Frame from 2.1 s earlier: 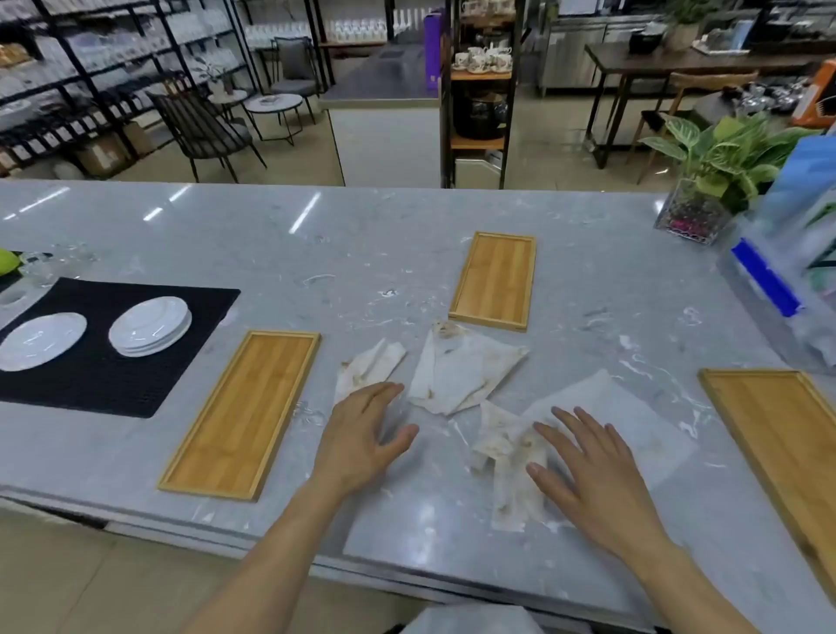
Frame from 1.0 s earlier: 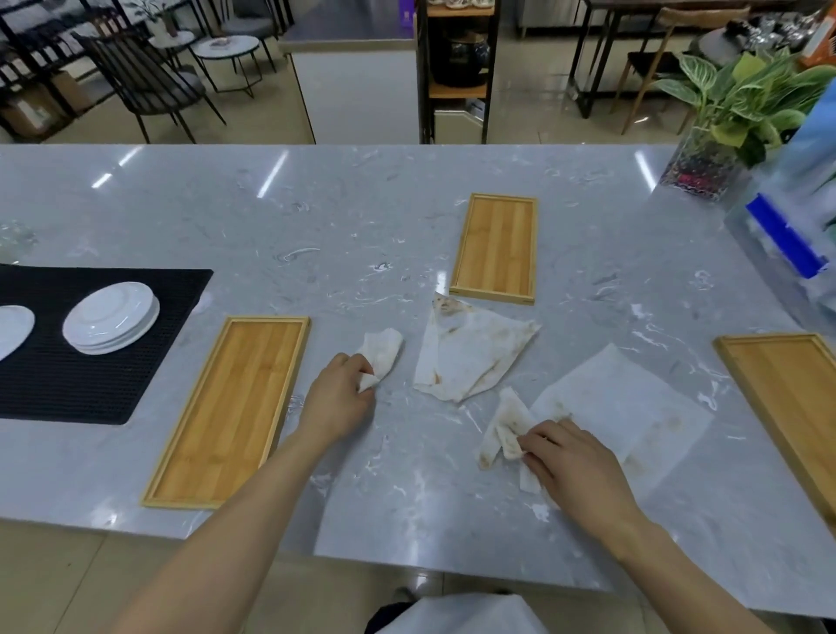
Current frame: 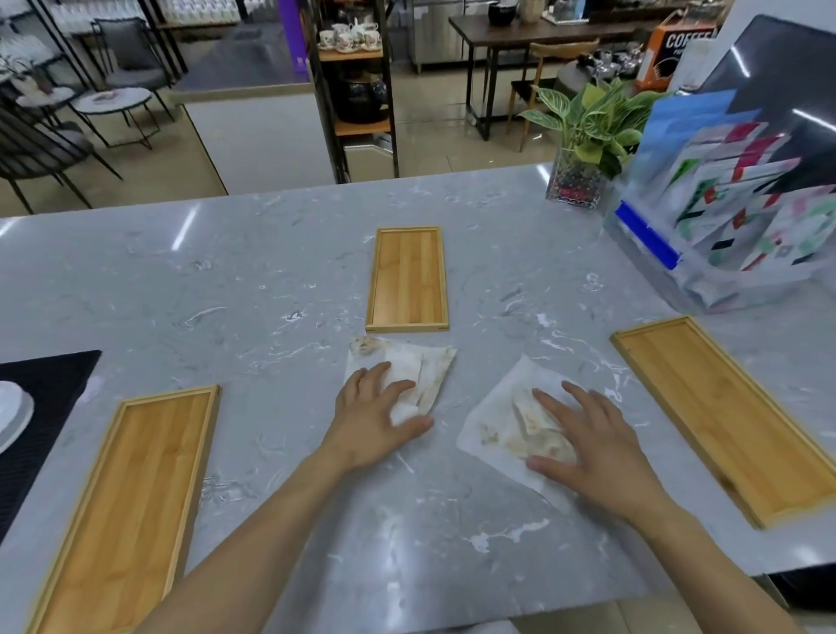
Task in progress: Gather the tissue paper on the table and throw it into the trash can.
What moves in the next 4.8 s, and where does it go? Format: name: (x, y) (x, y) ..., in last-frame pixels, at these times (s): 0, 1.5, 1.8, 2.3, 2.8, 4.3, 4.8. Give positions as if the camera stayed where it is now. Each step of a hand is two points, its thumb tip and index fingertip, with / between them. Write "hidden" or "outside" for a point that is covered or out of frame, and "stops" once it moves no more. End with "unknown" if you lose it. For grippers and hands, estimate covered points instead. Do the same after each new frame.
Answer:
small folded white tissue: (405, 379) (474, 429) (584, 495) outside hidden hidden hidden
crumpled stained tissue: (538, 426) (593, 544) outside hidden hidden hidden hidden
large stained white tissue: (402, 373) (496, 426) (605, 490) outside hidden hidden hidden
large thin white tissue: (519, 429) (573, 520) outside outside hidden hidden hidden
left hand: (426, 417)/(412, 386) (452, 442)/(468, 440) (553, 508)/(573, 510) outside unknown
right hand: (530, 459)/(539, 393) (593, 567)/(597, 549) outside unknown

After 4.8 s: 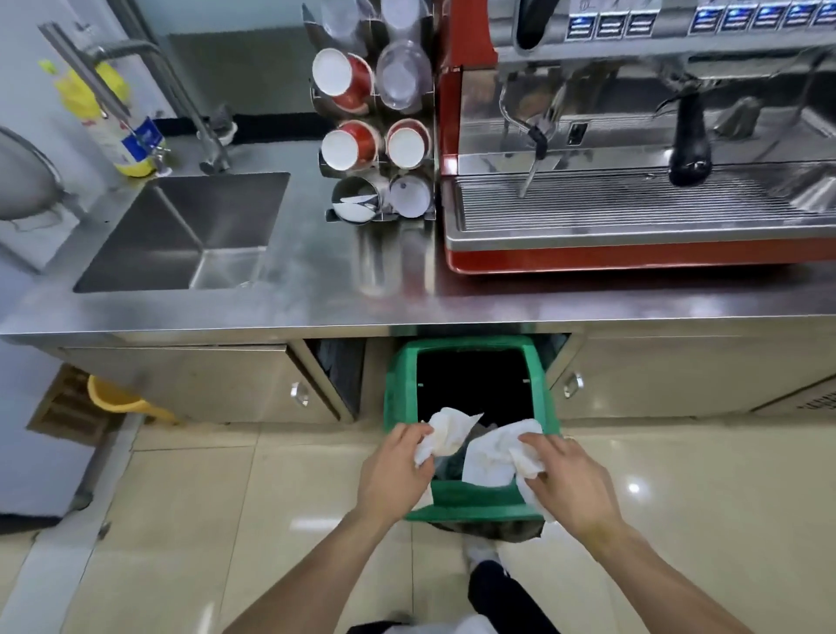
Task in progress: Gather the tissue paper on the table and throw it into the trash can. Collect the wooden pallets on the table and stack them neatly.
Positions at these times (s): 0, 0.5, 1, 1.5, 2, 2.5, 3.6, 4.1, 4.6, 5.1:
small folded white tissue: (439, 438) (449, 404) (446, 404) hidden hidden hidden hidden hidden hidden hidden
crumpled stained tissue: (520, 457) (512, 413) (488, 398) hidden hidden hidden hidden hidden hidden hidden
large stained white tissue: (448, 431) (453, 399) (449, 410) hidden hidden hidden hidden hidden hidden hidden
large thin white tissue: (502, 456) (500, 413) (490, 393) hidden hidden hidden hidden hidden hidden hidden
left hand: (431, 451)/(432, 425) (450, 418)/(439, 398) (456, 400)/(436, 388) (443, 401)/(428, 391) (407, 394)/(387, 381) (345, 468)/(307, 450) unknown
right hand: (533, 465)/(522, 433) (520, 424)/(518, 404) (493, 413)/(498, 386) (489, 411)/(489, 395) (459, 366)/(449, 348) (411, 409)/(389, 388) outside unknown

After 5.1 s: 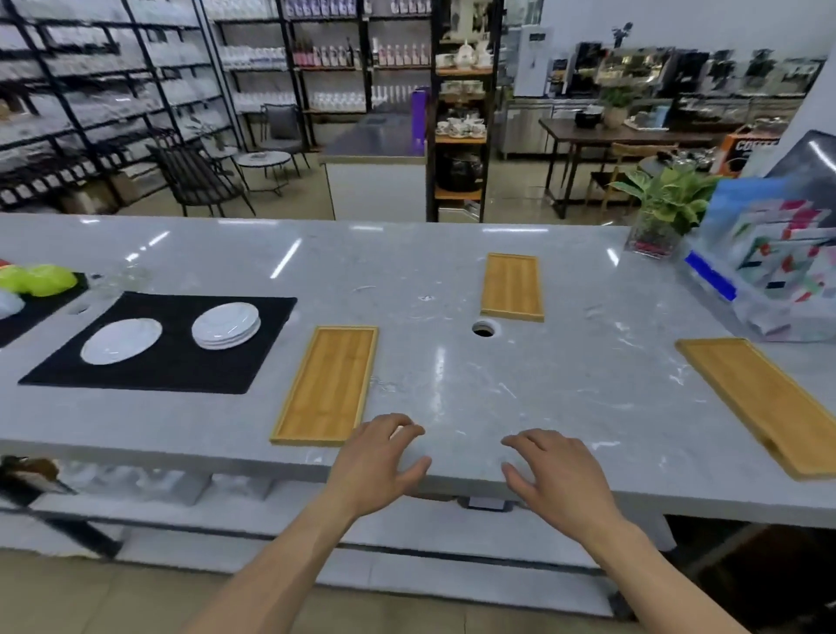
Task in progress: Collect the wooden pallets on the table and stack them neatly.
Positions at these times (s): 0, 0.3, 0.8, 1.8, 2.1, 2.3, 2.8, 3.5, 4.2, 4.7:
rectangular wooden tray: (328, 382) (328, 382) (328, 382) (417, 404) (465, 413) (490, 418) (505, 433) (500, 494) stops
left hand: (428, 457)/(421, 428) (369, 454)/(361, 426) (305, 445)/(306, 401) (369, 435)/(378, 396) (428, 438)/(433, 398) (464, 439)/(466, 398) (507, 443)/(504, 403) (489, 315)/(481, 304) (486, 293)/(483, 288) (489, 287)/(487, 270)
right hand: (505, 459)/(501, 433) (435, 448)/(433, 420) (346, 445)/(358, 395) (399, 437)/(420, 403) (458, 438)/(475, 405) (498, 438)/(510, 405) (547, 444)/(549, 411) (549, 320)/(552, 309) (536, 299)/(542, 286) (542, 293)/(536, 264)

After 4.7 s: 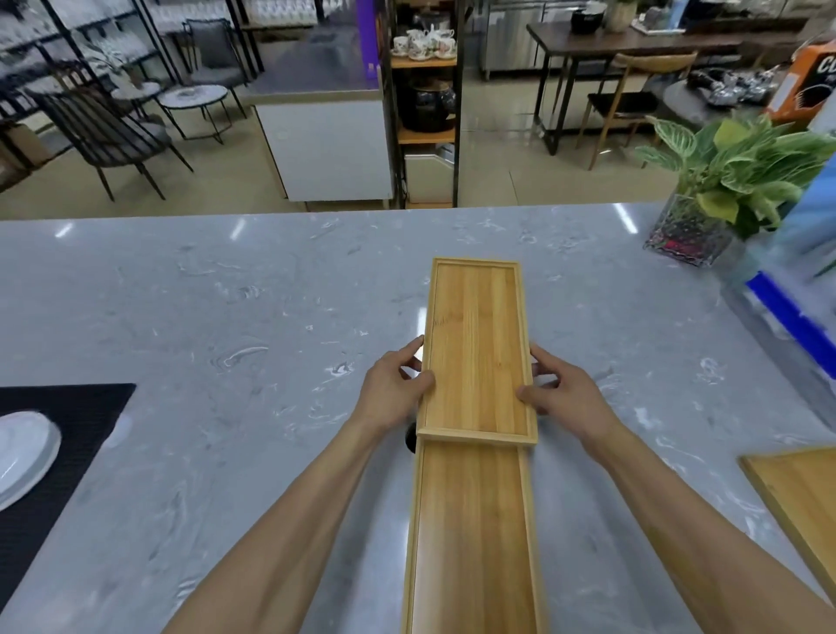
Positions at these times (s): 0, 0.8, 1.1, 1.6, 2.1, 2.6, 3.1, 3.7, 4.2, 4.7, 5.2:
rectangular wooden tray: (477, 348) (487, 533) (483, 587) (478, 587) (477, 602) (477, 587) (473, 593) stops
rectangular wooden tray: (802, 503) (802, 503) (802, 503) (802, 503) (802, 503) (802, 503) (802, 503) (802, 503) (802, 503) (792, 548) (780, 545)
left hand: (429, 376)/(428, 338) (426, 581)/(424, 518) outside/(421, 574) outside/(415, 578) outside outside outside outside outside outside outside
right hand: (519, 393)/(508, 345) (551, 619)/(549, 535) outside/(551, 578) outside/(543, 575) outside outside outside outside outside outside outside

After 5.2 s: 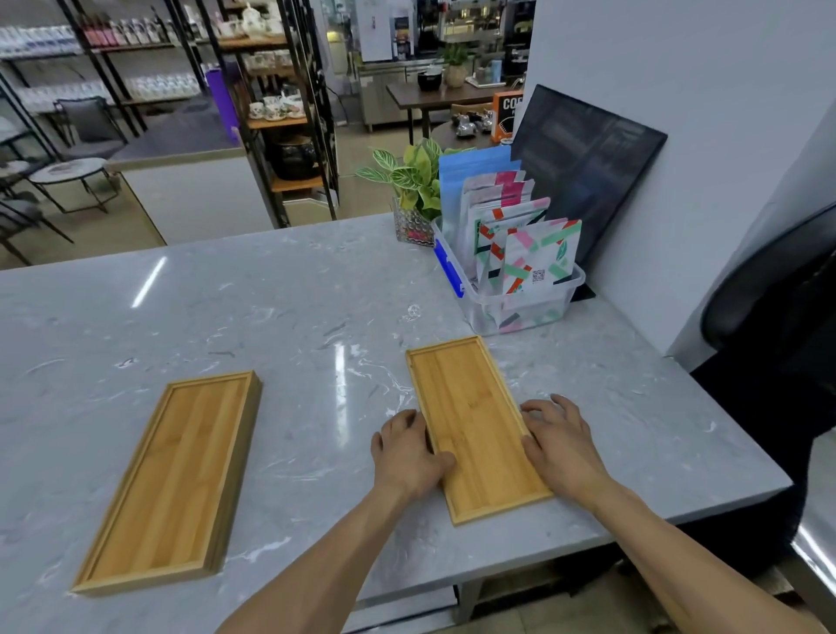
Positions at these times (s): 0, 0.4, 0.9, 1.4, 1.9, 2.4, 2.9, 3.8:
rectangular wooden tray: (475, 425) (427, 406) (288, 405) (205, 444) (206, 459) (180, 463) (183, 465) (201, 461)
left hand: (449, 453)/(433, 423) (390, 442)/(380, 411) (231, 448)/(229, 413) (122, 485)/(129, 434) (119, 495)/(126, 441) (79, 595)/(92, 511) (83, 596)/(94, 532) (91, 439)/(150, 434)
right hand: (524, 432)/(516, 414) (467, 414)/(459, 400) (320, 413)/(326, 402) (213, 465)/(221, 448) (203, 487)/(221, 451) (162, 574)/(194, 493) (168, 577)/(198, 504) (170, 442)/(224, 418)

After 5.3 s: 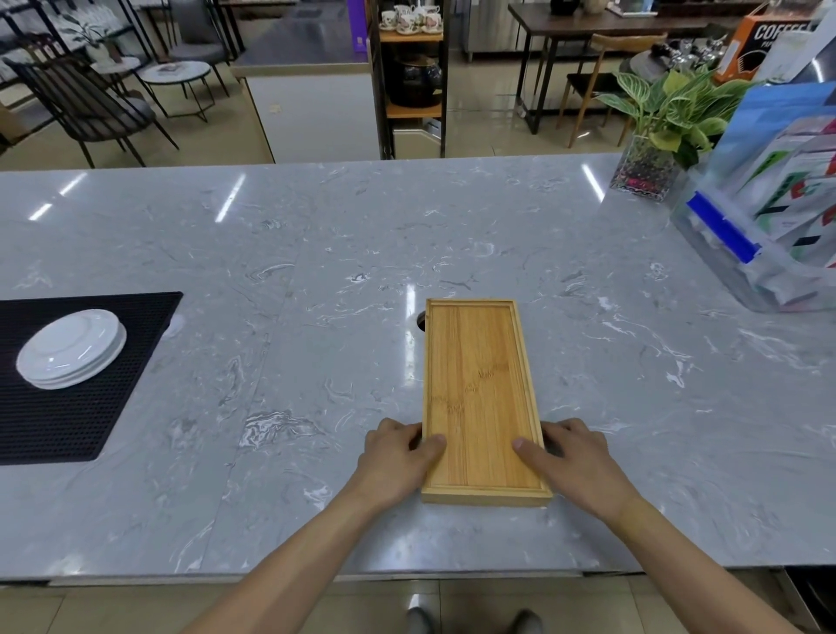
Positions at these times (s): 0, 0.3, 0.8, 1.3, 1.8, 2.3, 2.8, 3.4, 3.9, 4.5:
rectangular wooden tray: (481, 393) (483, 395) (477, 395) (478, 395) (540, 333) (606, 260) (600, 191) (562, 172) stops
left hand: (438, 432)/(433, 460) (443, 435)/(453, 442) (424, 401)/(429, 423) (434, 401)/(435, 423) (493, 347)/(497, 358) (563, 270)/(573, 279) (571, 197)/(567, 211) (535, 176)/(532, 187) stops
right hand: (518, 440)/(520, 437) (512, 437)/(505, 435) (528, 408)/(509, 428) (526, 414)/(512, 413) (591, 347)/(569, 343) (658, 265)/(630, 272) (637, 198)/(621, 209) (588, 176)/(580, 184) stops

